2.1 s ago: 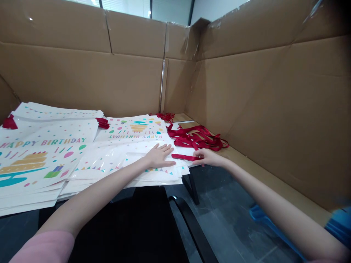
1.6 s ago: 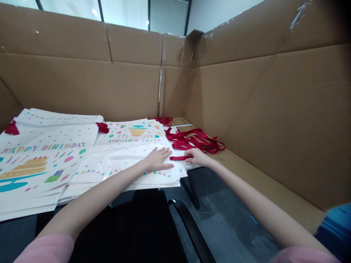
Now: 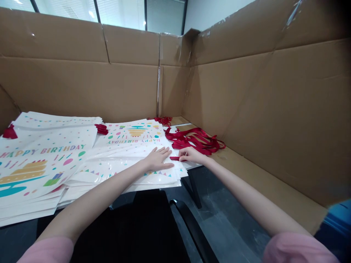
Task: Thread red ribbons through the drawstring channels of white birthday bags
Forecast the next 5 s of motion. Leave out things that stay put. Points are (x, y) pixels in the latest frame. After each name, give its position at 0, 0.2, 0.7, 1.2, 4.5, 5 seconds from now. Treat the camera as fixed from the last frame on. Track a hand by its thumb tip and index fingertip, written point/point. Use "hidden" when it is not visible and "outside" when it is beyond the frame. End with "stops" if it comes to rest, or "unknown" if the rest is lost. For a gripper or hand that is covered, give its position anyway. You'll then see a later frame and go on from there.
white birthday bag: (130, 159) (130, 159) (130, 159) (130, 159) (130, 159) (135, 168)
red ribbon: (175, 159) (174, 157) (177, 158) (89, 160) hidden outside
left hand: (175, 165)/(173, 152) (176, 164)/(174, 150) (175, 159)/(174, 149) (96, 154)/(92, 160) unknown
right hand: (179, 159)/(181, 160) (175, 158)/(178, 157) (178, 159)/(182, 160) (176, 147)/(178, 147) (133, 199)/(129, 175) (142, 181)/(135, 182)

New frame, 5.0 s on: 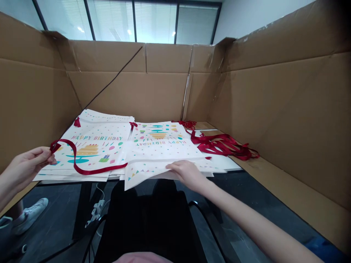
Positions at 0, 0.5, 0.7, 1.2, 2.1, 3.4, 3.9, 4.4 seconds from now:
white birthday bag: (167, 158) (187, 166) (183, 187) (183, 166) (179, 168) stops
red ribbon: (80, 168) (69, 174) (93, 149) (126, 139) (134, 141) (131, 147) stops
thin metal threading rod: (99, 94) (48, 69) (65, 77) (128, 88) (136, 111) (116, 126) (109, 127) (109, 126)
left hand: (56, 153)/(50, 155) (48, 147)/(42, 150) (64, 147)/(57, 150) (118, 137)/(112, 142) (128, 138)/(131, 135) (133, 141)/(133, 146) (131, 140)/(131, 144) (131, 139)/(131, 143)
right hand: (172, 169)/(166, 170) (184, 95)/(193, 110) (169, 124)/(175, 128) (146, 141)/(145, 144) (138, 140)/(143, 143) (137, 146)/(136, 149) (138, 146)/(137, 145) (139, 146)/(138, 144)

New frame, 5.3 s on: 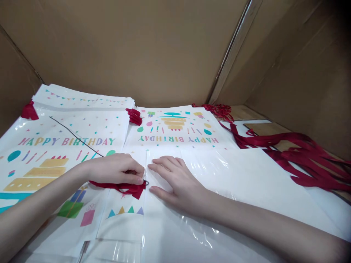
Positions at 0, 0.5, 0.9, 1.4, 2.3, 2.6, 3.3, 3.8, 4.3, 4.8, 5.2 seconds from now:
white birthday bag: (225, 208) (225, 208) (218, 200) (219, 197) (213, 192) (212, 192) (211, 193) (209, 193) stops
red ribbon: (122, 188) (112, 180) (110, 179) (111, 179) (107, 182) (108, 181) (109, 180) (110, 179) (111, 180) (120, 180) (118, 179)
thin metal threading rod: (93, 150) (77, 147) (75, 150) (71, 151) (65, 152) (67, 154) (69, 158) (68, 158) (55, 155) (52, 157) (54, 169)
left hand: (143, 180)/(129, 186) (135, 171)/(121, 176) (133, 173)/(120, 174) (133, 171)/(121, 177) (131, 172)/(117, 180) (132, 173)/(119, 179) (135, 172)/(121, 177) (135, 169)/(123, 174) (133, 169)/(121, 174) (129, 168)/(125, 174) (138, 168)/(131, 172)
right hand: (151, 188)/(148, 172) (144, 178)/(137, 160) (142, 175)/(141, 175) (142, 174)/(141, 175) (141, 170)/(145, 178) (140, 170)/(145, 178) (141, 171)/(144, 177) (141, 171)/(140, 171) (141, 172)/(138, 170) (142, 172)/(138, 170) (142, 171)/(141, 174)

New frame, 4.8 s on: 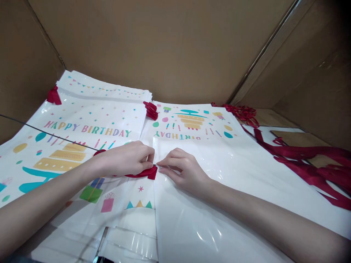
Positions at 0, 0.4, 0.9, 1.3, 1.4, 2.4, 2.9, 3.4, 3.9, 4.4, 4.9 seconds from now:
red ribbon: (140, 174) (137, 173) (128, 171) (128, 171) (127, 171) (126, 172) (124, 173) (125, 172) (122, 172) (122, 172) (119, 171)
thin metal threading rod: (80, 144) (80, 156) (94, 160) (97, 156) (92, 158) (97, 161) (99, 168) (102, 162) (92, 162) (92, 164) (90, 154)
left hand: (149, 164)/(144, 168) (157, 165)/(149, 167) (136, 165)/(132, 166) (134, 161)/(129, 164) (134, 161)/(129, 165) (139, 161)/(136, 166) (142, 164)/(139, 169) (141, 163)/(136, 166) (123, 168)/(119, 166) (110, 168)/(112, 167) (109, 164)/(114, 162)
right hand: (160, 169)/(157, 167) (162, 168)/(160, 171) (163, 170)/(161, 176) (160, 178)/(154, 177) (159, 178)/(153, 176) (160, 186)/(150, 178) (157, 190)/(149, 175) stops

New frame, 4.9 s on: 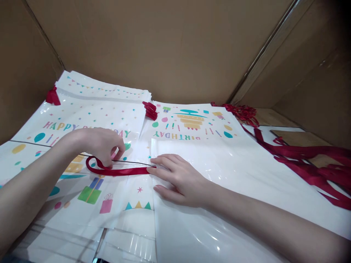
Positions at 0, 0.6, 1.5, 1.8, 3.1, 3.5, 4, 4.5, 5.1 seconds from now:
red ribbon: (117, 172) (118, 172) (135, 170) (139, 173) (144, 170) (150, 169) (152, 170) (156, 167) (155, 169)
thin metal threading rod: (88, 155) (100, 158) (113, 164) (150, 162) (142, 163) (211, 162) (211, 162) (215, 162) (217, 163)
left hand: (108, 164)/(113, 163) (124, 164)/(122, 166) (132, 163)/(135, 169) (153, 164)/(146, 166) (124, 168)/(125, 170) (143, 166)/(142, 168) (147, 168)/(145, 169) (151, 157)/(148, 163) (154, 159)/(148, 163)
right hand: (156, 189)/(148, 174) (155, 188)/(147, 174) (158, 186)/(150, 165) (158, 186)/(151, 164) (159, 184)/(151, 162) (159, 184)/(151, 162) (158, 184)/(150, 162) (159, 181)/(151, 160) (160, 181)/(152, 160)

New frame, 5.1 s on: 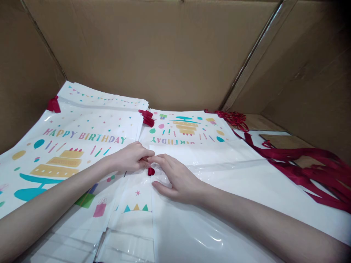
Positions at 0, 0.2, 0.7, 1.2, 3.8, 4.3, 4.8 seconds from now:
white birthday bag: (228, 205) (228, 205) (228, 205) (208, 242) outside stops
red ribbon: (151, 172) (151, 172) (138, 188) (138, 188) outside (313, 202) outside
thin metal threading rod: (208, 165) (212, 165) (218, 171) (197, 170) (243, 133) (199, 144) (211, 145)
left hand: (150, 163)/(145, 167) (151, 165)/(144, 166) (132, 166)/(135, 163) (176, 183)/(172, 155) (166, 181)/(168, 165) (162, 178)/(164, 163) (131, 159)/(120, 167)
right hand: (156, 184)/(148, 164) (155, 184)/(148, 164) (147, 178)/(142, 155) (223, 146)/(218, 143) outside/(349, 122) (249, 160)/(254, 161) (267, 165)/(276, 166)

